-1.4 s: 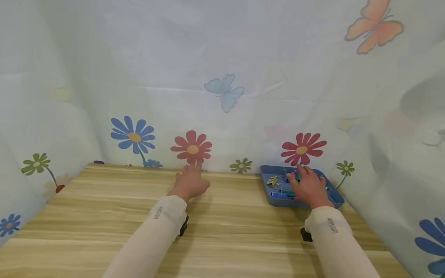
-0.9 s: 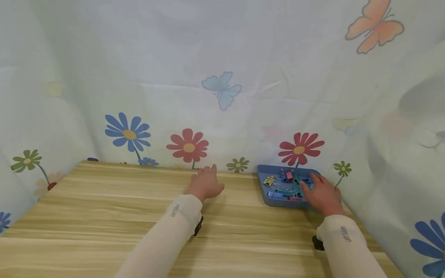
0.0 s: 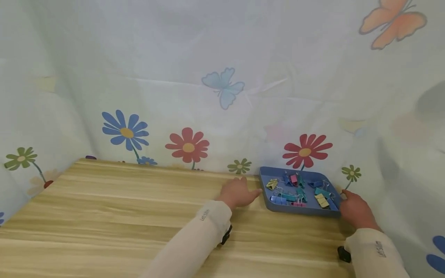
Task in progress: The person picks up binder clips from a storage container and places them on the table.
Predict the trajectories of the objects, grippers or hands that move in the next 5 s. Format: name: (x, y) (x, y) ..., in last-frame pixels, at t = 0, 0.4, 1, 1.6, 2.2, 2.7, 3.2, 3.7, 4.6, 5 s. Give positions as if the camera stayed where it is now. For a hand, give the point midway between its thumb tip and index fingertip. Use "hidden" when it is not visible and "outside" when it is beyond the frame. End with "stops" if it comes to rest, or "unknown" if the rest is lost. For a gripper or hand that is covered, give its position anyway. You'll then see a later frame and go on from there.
blue plastic tray: (300, 192) (302, 191) (301, 191) (296, 194) (283, 197) (268, 201) (245, 202) (221, 206) (204, 207) (205, 207)
left hand: (255, 183) (269, 191) (268, 195) (265, 193) (251, 194) (236, 196) (212, 198) (185, 199) (168, 200) (165, 201)
right hand: (345, 195) (346, 196) (343, 198) (335, 198) (323, 201) (307, 206) (285, 205) (263, 208) (247, 208) (247, 208)

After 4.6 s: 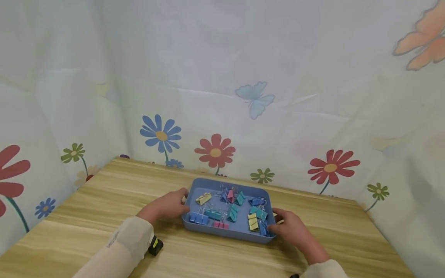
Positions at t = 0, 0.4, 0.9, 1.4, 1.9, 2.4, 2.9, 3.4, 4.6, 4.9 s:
yellow binder clip: (253, 222) (253, 222) (253, 222) (253, 222) (253, 222) (253, 222) (253, 222) (249, 223) (256, 204) (267, 200)
right hand: (271, 215) (270, 215) (270, 215) (272, 212) (272, 208) (264, 211) (262, 214) (262, 214) (270, 197) (282, 194)

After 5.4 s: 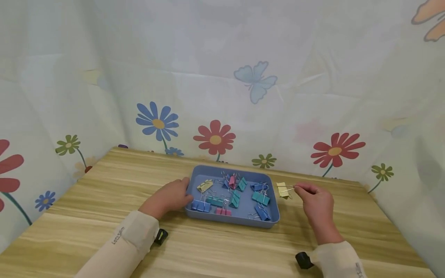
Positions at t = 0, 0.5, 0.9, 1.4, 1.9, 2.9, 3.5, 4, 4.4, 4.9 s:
yellow binder clip: (282, 190) (279, 202) (280, 206) stops
blue binder clip: (261, 212) (261, 212) (261, 212) (261, 212) (261, 212) (261, 212) (261, 212) (258, 212) (259, 210) (276, 191)
right hand: (296, 183) (291, 192) (289, 194) (288, 195) (288, 192) (261, 201) (258, 205) (260, 203) (264, 200) (285, 186)

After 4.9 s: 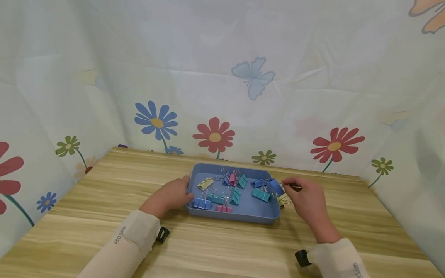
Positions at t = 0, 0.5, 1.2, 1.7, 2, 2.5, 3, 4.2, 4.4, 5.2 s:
blue binder clip: (276, 187) (295, 184) (294, 199) stops
right hand: (284, 183) (302, 181) (301, 196) (301, 197) (301, 197) (298, 194) (297, 184) (272, 178) (269, 179) (262, 184)

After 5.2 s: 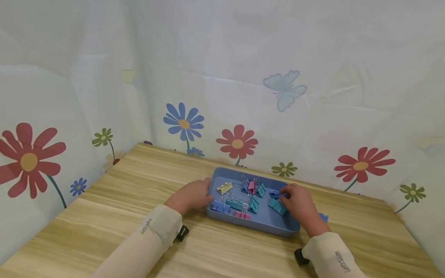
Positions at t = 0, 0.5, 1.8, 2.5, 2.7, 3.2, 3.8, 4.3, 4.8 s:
teal binder clip: (277, 206) (274, 208) (284, 204) (311, 220) (308, 226) (301, 231) stops
right hand: (282, 195) (280, 197) (292, 197) (319, 213) (316, 218) (307, 220) (306, 219) (310, 214) (312, 203)

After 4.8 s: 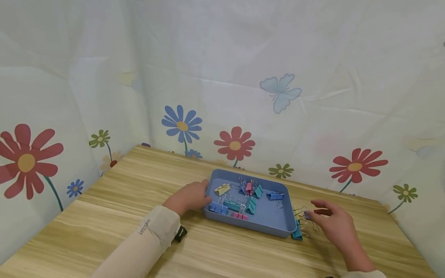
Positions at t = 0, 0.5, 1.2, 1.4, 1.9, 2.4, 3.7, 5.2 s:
blue binder clip: (275, 196) (275, 196) (275, 196) (275, 196) (275, 196) (272, 196) (268, 195) (295, 193)
right hand: (309, 204) (304, 195) (289, 189) (285, 188) (280, 187) (279, 190) (277, 191) (304, 190)

